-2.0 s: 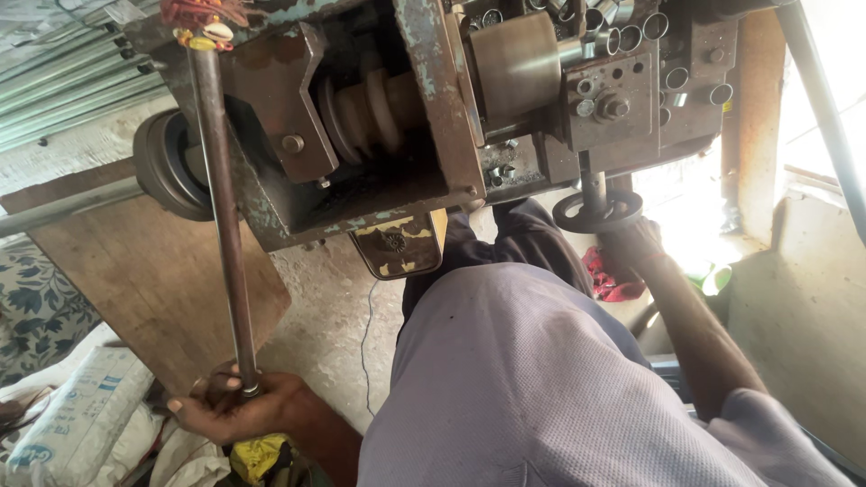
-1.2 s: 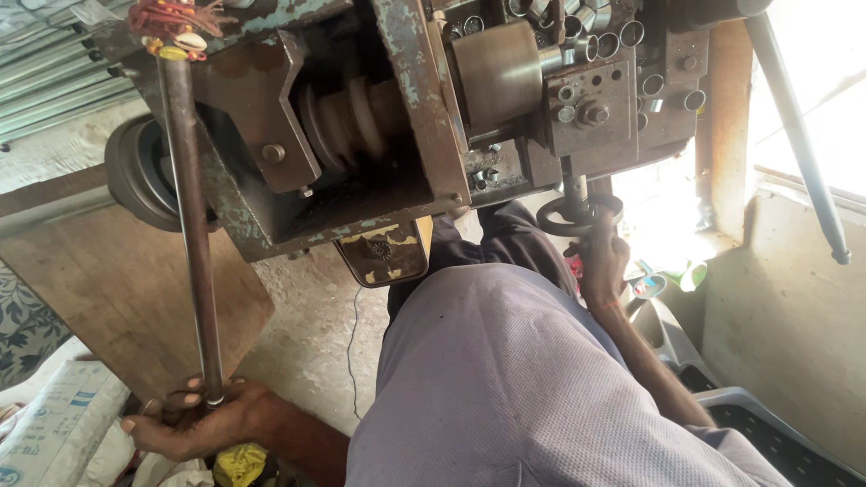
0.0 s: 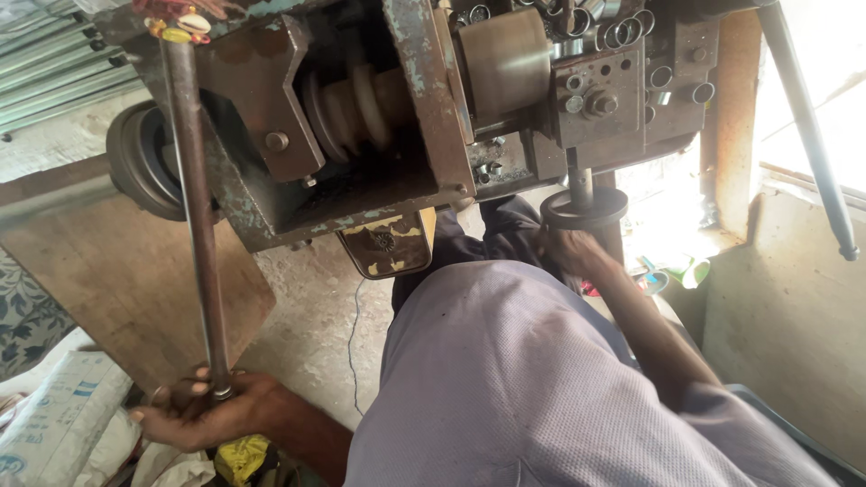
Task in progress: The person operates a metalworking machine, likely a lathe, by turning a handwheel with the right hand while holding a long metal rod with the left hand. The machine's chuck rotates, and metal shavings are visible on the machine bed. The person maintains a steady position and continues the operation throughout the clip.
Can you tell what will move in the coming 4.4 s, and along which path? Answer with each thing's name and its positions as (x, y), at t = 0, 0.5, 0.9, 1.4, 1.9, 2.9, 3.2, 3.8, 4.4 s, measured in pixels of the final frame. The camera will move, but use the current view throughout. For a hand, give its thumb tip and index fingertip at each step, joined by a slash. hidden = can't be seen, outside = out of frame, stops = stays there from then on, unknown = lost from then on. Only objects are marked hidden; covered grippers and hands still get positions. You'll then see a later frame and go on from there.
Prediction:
left hand: (199, 378)/(149, 417) (133, 420)/(168, 397) (136, 417)/(169, 397) (136, 417)/(171, 393) (136, 416)/(171, 394) (130, 418)/(168, 394) (132, 415)/(170, 392) (141, 415)/(175, 396) (148, 427)/(172, 394)
right hand: (550, 229)/(548, 229) (586, 231)/(580, 225) (583, 219)/(571, 231) (655, 201)/(606, 225) (595, 228)/(601, 228) (549, 226)/(542, 213) (617, 212)/(583, 228) (562, 218)/(558, 236) (559, 214)/(559, 205)

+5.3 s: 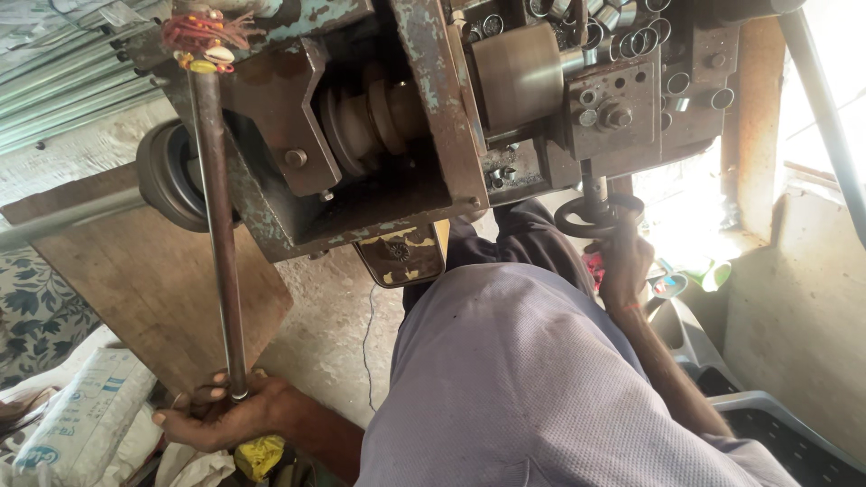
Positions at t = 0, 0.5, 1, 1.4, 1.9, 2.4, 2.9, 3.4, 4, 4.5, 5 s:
right hand: (625, 221)/(598, 235) (605, 220)/(592, 247) (599, 256)/(585, 250) (581, 222)/(584, 215) (555, 232)/(555, 223) (659, 215)/(610, 231) (563, 230)/(564, 238) (560, 235)/(557, 225) (621, 215)/(613, 209) (634, 218)/(608, 227) (600, 226)/(587, 243)

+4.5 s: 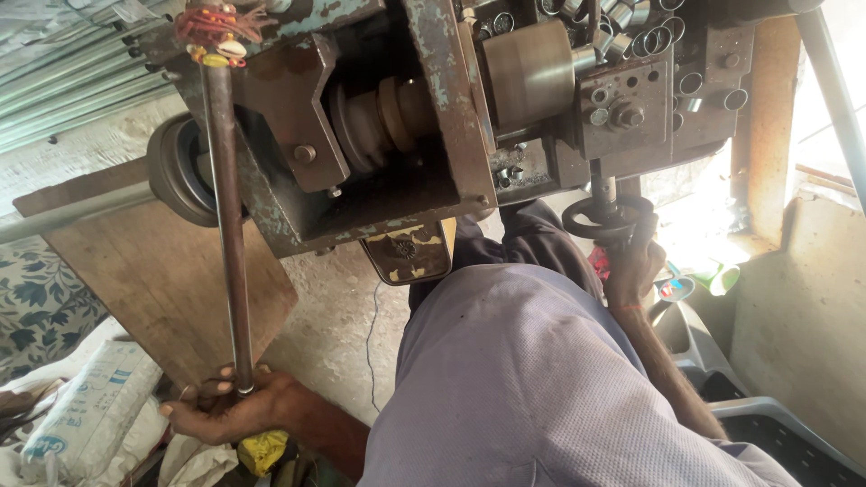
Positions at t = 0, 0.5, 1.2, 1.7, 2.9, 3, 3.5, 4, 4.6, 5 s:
left hand: (166, 411)/(195, 389) (163, 407)/(197, 387) (227, 373)/(187, 403) (153, 407)/(189, 392) (162, 412)/(195, 391) (159, 409)/(193, 393) (174, 418)/(210, 391) (159, 410)/(194, 390) stops
right hand: (639, 218)/(613, 227) (605, 226)/(591, 243) (602, 225)/(594, 212) (588, 241)/(590, 231) (566, 222)/(562, 235) (585, 199)/(579, 213) (612, 232)/(599, 186) (609, 223)/(617, 211) (666, 212)/(616, 224) (593, 221)/(589, 251)

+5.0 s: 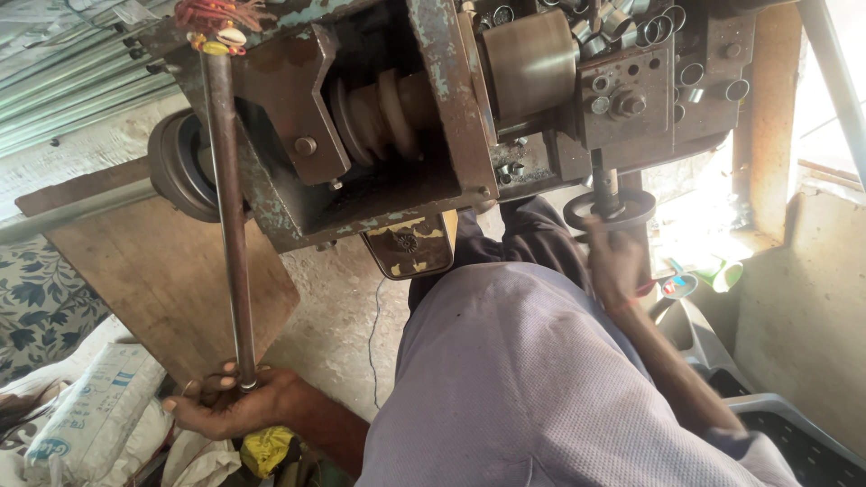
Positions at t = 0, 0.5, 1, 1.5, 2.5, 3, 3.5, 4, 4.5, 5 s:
left hand: (165, 406)/(199, 386) (166, 408)/(194, 390) (160, 405)/(203, 392) (162, 407)/(194, 393) (162, 407)/(195, 390) (220, 369)/(178, 404) (160, 409)/(197, 392) (164, 406)/(198, 387) (166, 407)/(198, 386) (236, 376)/(196, 402)
right hand: (592, 218)/(589, 248) (578, 247)/(569, 238) (582, 244)/(582, 236) (619, 218)/(599, 228) (611, 198)/(604, 211) (598, 210)/(598, 193) (583, 218)/(583, 215) (667, 206)/(618, 218) (559, 218)/(562, 225) (584, 210)/(586, 200)

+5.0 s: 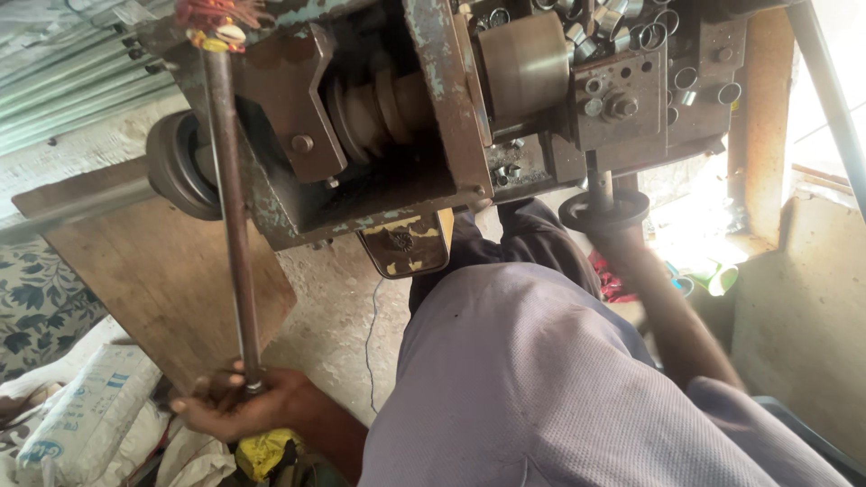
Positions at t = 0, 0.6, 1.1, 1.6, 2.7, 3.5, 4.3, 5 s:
left hand: (234, 376)/(194, 401) (157, 407)/(194, 389) (161, 403)/(196, 386) (162, 403)/(198, 387) (155, 406)/(194, 392) (166, 403)/(202, 385) (177, 411)/(207, 387) (156, 407)/(196, 390)
right hand: (582, 212)/(585, 201) (587, 215)/(589, 212) (651, 208)/(625, 230) (566, 208)/(569, 225) (577, 229)/(576, 209) (649, 209)/(617, 226) (596, 218)/(600, 218) (590, 229)/(577, 246)

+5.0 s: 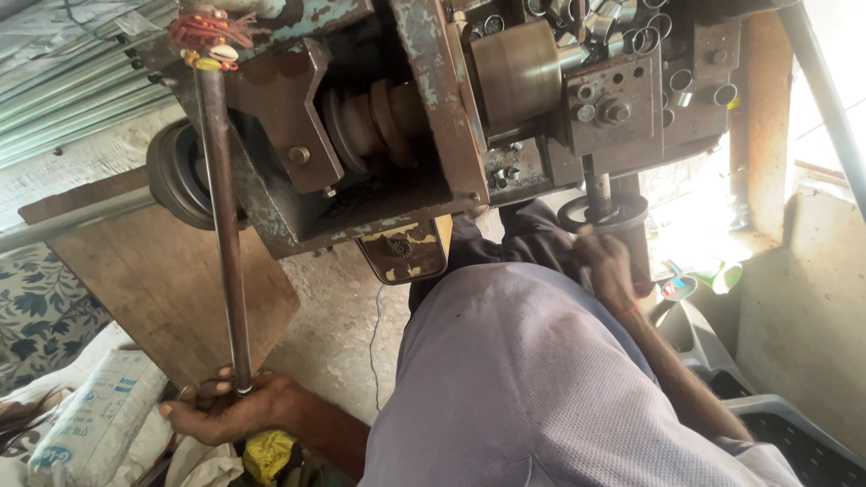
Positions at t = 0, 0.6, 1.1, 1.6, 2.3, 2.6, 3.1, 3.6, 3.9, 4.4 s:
left hand: (159, 412)/(198, 395) (166, 409)/(202, 392) (166, 406)/(201, 390) (161, 416)/(193, 397) (162, 409)/(198, 393) (166, 410)/(203, 391) (167, 409)/(200, 391) (201, 409)/(198, 395) (163, 407)/(199, 396) (164, 408)/(201, 394)
right hand: (589, 232)/(576, 248) (659, 209)/(616, 229) (618, 253)/(616, 254) (572, 227)/(568, 204) (640, 213)/(605, 235) (665, 211)/(615, 229) (594, 228)/(597, 225) (605, 223)/(601, 208) (574, 248)/(579, 236) (625, 219)/(597, 237)

